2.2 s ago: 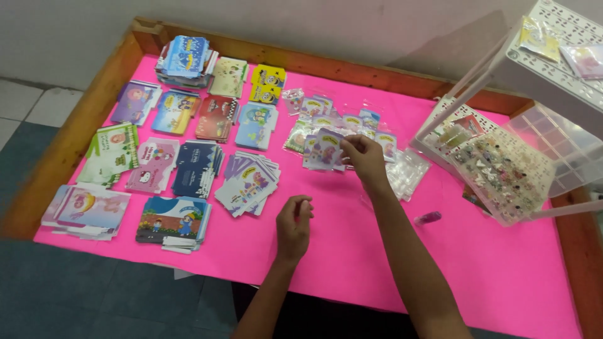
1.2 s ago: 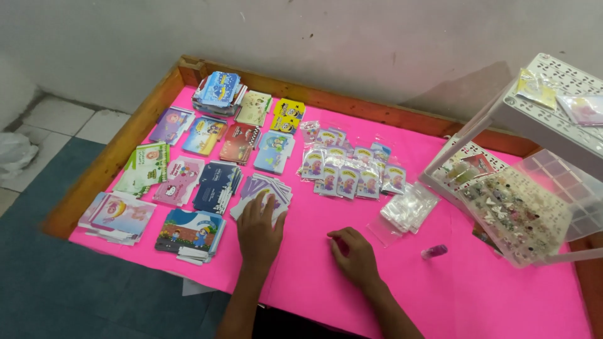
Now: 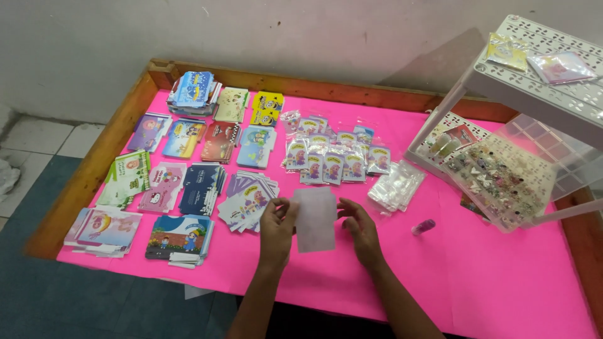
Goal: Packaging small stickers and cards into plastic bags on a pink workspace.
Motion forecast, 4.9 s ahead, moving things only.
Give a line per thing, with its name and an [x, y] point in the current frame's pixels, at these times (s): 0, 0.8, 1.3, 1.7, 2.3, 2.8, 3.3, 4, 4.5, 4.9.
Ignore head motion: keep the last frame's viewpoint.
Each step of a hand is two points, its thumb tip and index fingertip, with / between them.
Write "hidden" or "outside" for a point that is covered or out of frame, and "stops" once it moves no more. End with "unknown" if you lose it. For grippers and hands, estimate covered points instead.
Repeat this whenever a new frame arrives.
purple and white cartoon envelope card: [315, 218] [327, 228] [319, 209] [317, 210] [318, 214] stops
left hand: [296, 205]/[292, 205] [305, 215]/[303, 208] [314, 226]/[308, 218] [316, 230]/[313, 234] [314, 233]/[312, 230] [312, 232]/[311, 229] [321, 237]/[317, 228] [332, 256]/[323, 236] [323, 254]/[317, 239] [314, 252]/[306, 240]
right hand: [348, 217]/[340, 200] [344, 212]/[348, 194] [326, 232]/[323, 227] [327, 231]/[327, 227] [329, 233]/[330, 228] [328, 235]/[329, 230] [327, 234]/[330, 229] [328, 233]/[329, 228] [333, 234]/[330, 225] [338, 234]/[332, 226]

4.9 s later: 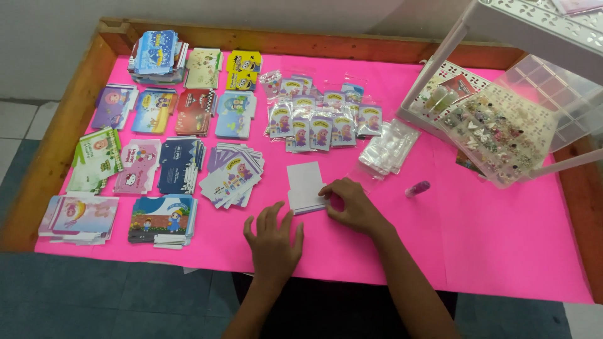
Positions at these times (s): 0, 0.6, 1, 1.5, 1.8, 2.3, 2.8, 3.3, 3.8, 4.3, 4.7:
left hand: [303, 226]/[293, 214] [320, 218]/[317, 200] [317, 220]/[307, 215] [299, 212]/[296, 208] [294, 209]/[291, 208] [301, 208]/[297, 204] [303, 204]/[300, 197] [304, 204]/[292, 183] [311, 218]/[308, 202] [309, 222]/[303, 208] [291, 217]/[291, 208]
right hand: [328, 205]/[321, 197] [334, 197]/[327, 189] [325, 212]/[312, 200] [318, 209]/[317, 203] [318, 206]/[318, 203] [312, 208]/[313, 205] [313, 203]/[312, 197] [314, 204]/[312, 195] [317, 204]/[315, 197] stops

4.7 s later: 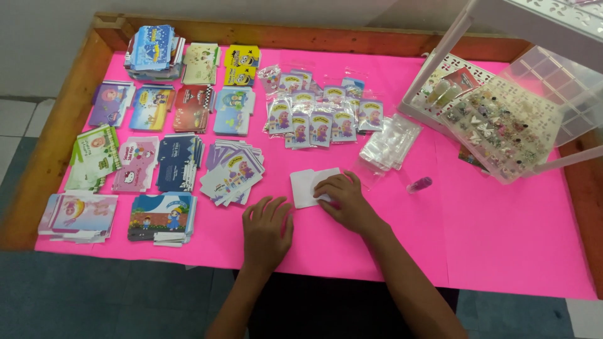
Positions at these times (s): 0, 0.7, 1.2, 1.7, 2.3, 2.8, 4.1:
left hand: [290, 216]/[291, 206] [300, 205]/[295, 204] [301, 206]/[297, 204] [299, 206]/[296, 203] stops
right hand: [319, 203]/[315, 197] [314, 199]/[313, 190] [327, 185]/[335, 172] [323, 185]/[331, 175] [310, 194]/[318, 166] [312, 208]/[304, 199] [311, 209]/[303, 203]

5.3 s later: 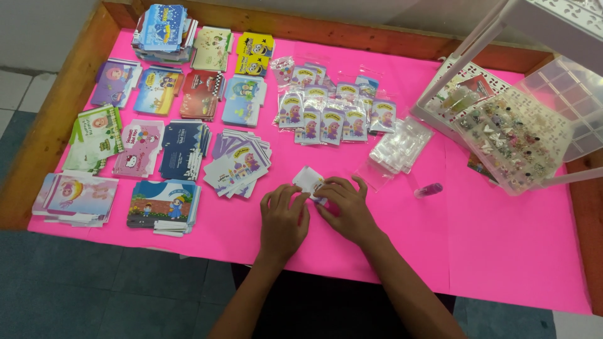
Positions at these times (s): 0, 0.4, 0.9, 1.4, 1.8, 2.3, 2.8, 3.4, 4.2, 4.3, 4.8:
purple and white cartoon envelope card: [311, 185] [313, 189] [315, 187] [316, 186] [314, 186] [312, 187] [311, 185] [316, 191] [316, 196] [319, 193] [322, 197]
purple glue stick: [429, 190] [429, 190] [429, 190] [429, 190] [429, 190] [429, 190] [429, 190] [429, 190] [403, 193] [390, 199] [344, 201]
left hand: [303, 206]/[307, 196] [311, 197]/[316, 178] [306, 192]/[313, 179] [303, 190]/[314, 179] [303, 190]/[314, 178] [304, 191]/[314, 179] [302, 191]/[313, 179] [312, 188]/[310, 182] [308, 187]/[310, 177] [308, 185]/[308, 168] [312, 192]/[311, 169]
right hand: [317, 206]/[314, 195] [321, 204]/[316, 197] [324, 202]/[324, 196] [324, 203]/[324, 201] [316, 200]/[317, 179] [313, 208]/[319, 179] [313, 208]/[319, 180] [358, 199]/[360, 176] [396, 204]/[419, 190] [389, 206]/[395, 196] [333, 204]/[334, 197]

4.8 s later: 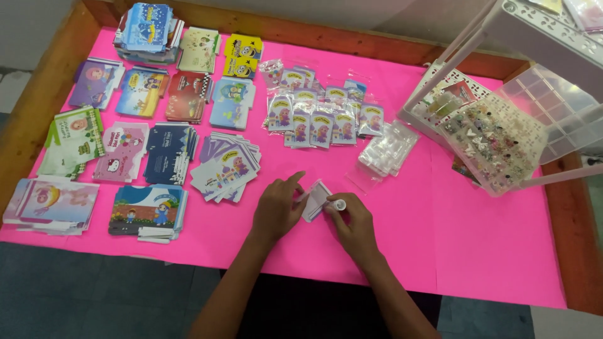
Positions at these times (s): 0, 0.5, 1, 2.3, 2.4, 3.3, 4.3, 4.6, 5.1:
purple glue stick: [336, 204] [330, 203] [323, 209] [346, 192] [341, 194] [334, 183] [428, 186] stops
left hand: [305, 196]/[304, 173] [313, 210]/[306, 178] [308, 214]/[308, 180] [322, 207]/[312, 189] [320, 209]/[313, 189] [314, 189]/[307, 187] [303, 186]/[309, 189] [312, 195]/[315, 195] [318, 219]/[321, 199]
right hand: [326, 207]/[327, 200] [321, 209]/[325, 197] [313, 218]/[316, 205] [336, 200]/[341, 185] [331, 203]/[335, 188] [326, 191]/[328, 177] [413, 188]/[423, 181] [414, 191]/[456, 176] [332, 208]/[327, 195]

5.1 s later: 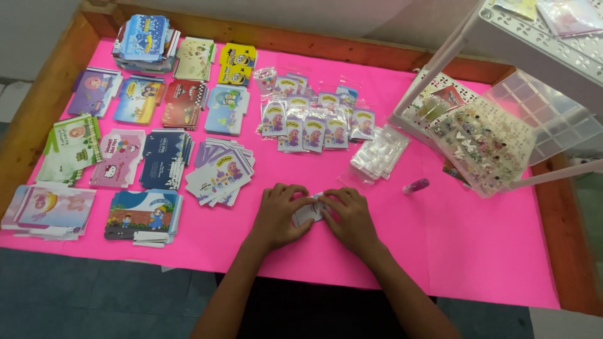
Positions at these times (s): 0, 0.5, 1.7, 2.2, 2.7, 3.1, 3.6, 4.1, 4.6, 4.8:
purple and white cartoon envelope card: [307, 212] [310, 212] [314, 206] [364, 211] [364, 212] [341, 231] [331, 217] [357, 174] [322, 211] [306, 219]
small clear plastic bag: [356, 180] [356, 180] [356, 180] [356, 180] [348, 185] [334, 210] [326, 202] [305, 192] [309, 189] [303, 197]
left hand: [311, 222]/[313, 202] [314, 223]/[302, 200] [317, 213]/[310, 218] [333, 181]/[326, 176] [339, 178]/[334, 177] [325, 204]/[325, 199] [318, 202]/[322, 187] [288, 180]/[292, 169] [299, 184]/[288, 166] [303, 187]/[289, 166]
right hand: [324, 212]/[319, 198] [327, 214]/[320, 197] [331, 206]/[334, 188] [378, 212]/[376, 211] [377, 213]/[377, 212] [351, 224]/[350, 223] [344, 214]/[340, 213] [367, 174]/[370, 174] [335, 207]/[330, 204] [316, 216]/[314, 213]

